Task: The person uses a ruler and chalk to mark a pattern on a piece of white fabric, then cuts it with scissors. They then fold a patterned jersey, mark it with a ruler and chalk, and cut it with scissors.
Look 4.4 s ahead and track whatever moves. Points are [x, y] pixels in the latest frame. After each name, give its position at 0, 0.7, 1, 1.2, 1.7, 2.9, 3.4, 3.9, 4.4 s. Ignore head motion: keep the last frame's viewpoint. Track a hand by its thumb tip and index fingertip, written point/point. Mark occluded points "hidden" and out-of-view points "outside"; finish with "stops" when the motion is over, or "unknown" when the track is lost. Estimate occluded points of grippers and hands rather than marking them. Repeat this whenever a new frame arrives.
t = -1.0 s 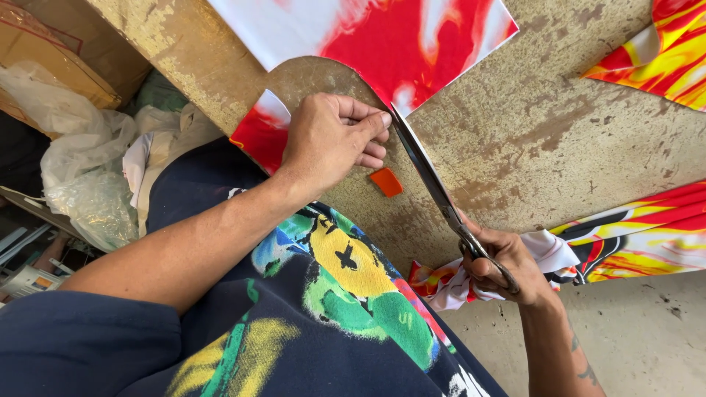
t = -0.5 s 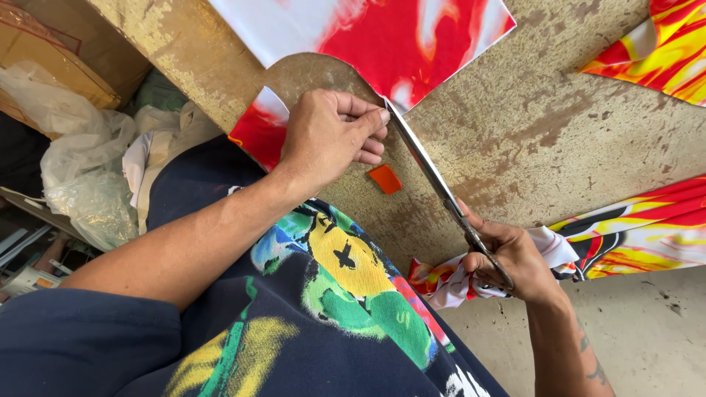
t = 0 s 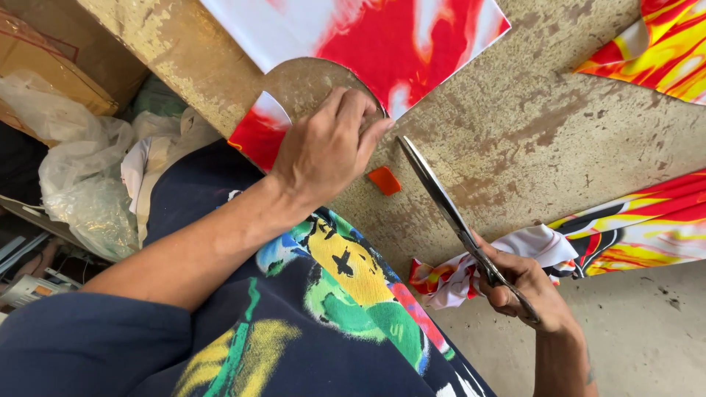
large metal scissors: [469, 238] [442, 209] [438, 205] [439, 205] [456, 193] [499, 147] [505, 118] [522, 198] [457, 194]
red, white and yellow folded jersey panel: [364, 39] [364, 39] [364, 39] [364, 39] [364, 39] [364, 39] [364, 39] [364, 39] outside
thin sliver of red and white fabric: hidden hidden hidden hidden hidden [360, 76] [352, 75] [376, 158] [376, 158]
left hand: [389, 123]/[367, 119] [374, 111]/[367, 116] [374, 110]/[369, 114] [374, 110]/[369, 113] [375, 107]/[370, 116] [385, 105]/[369, 115] [372, 101]/[363, 119] [294, 104]/[307, 116] outside
right hand: [486, 291]/[463, 236] [451, 274]/[440, 222] [437, 262]/[427, 215] [444, 262]/[438, 211] [464, 260]/[457, 193] [532, 198]/[501, 143] [548, 169]/[508, 110] [550, 268]/[539, 197] [397, 228]/[447, 209]

